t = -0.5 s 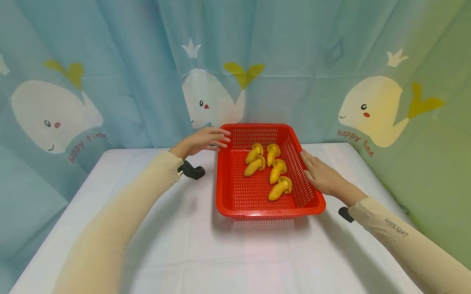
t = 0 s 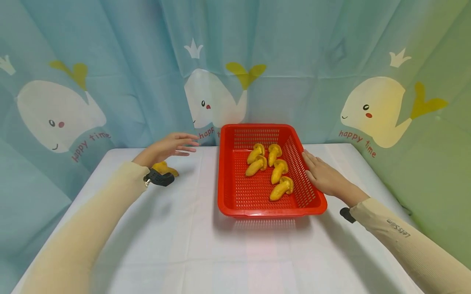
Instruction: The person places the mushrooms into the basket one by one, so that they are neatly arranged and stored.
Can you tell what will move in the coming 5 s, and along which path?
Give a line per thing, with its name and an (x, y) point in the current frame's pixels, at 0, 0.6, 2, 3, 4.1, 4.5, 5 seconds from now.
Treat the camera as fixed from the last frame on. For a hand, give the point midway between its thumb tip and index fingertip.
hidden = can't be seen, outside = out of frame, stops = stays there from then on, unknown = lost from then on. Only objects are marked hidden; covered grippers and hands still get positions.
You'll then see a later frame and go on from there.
yellow toy mushroom: (164, 169) (164, 169) (163, 171) (167, 169) (169, 170) (170, 165) (176, 154)
left hand: (195, 140) (169, 155) (154, 169) (163, 168) (165, 166) (168, 161) (174, 150)

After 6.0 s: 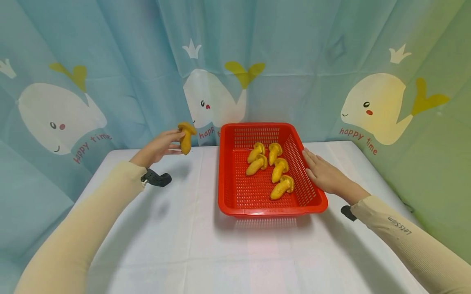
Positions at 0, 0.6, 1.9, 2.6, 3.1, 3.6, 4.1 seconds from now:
yellow toy mushroom: (186, 138) (204, 139) (252, 154) (262, 169) (260, 175) (258, 180) (256, 182)
left hand: (185, 132) (203, 135) (252, 150) (263, 167) (260, 173) (258, 180) (256, 181)

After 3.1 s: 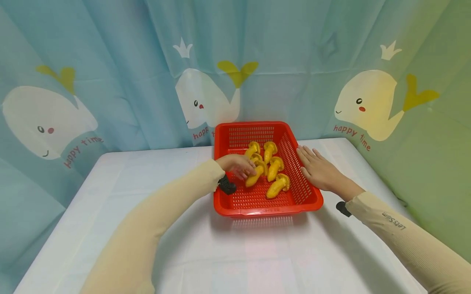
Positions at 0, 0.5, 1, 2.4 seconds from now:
left hand: (256, 172) (254, 179) (252, 180) (248, 162)

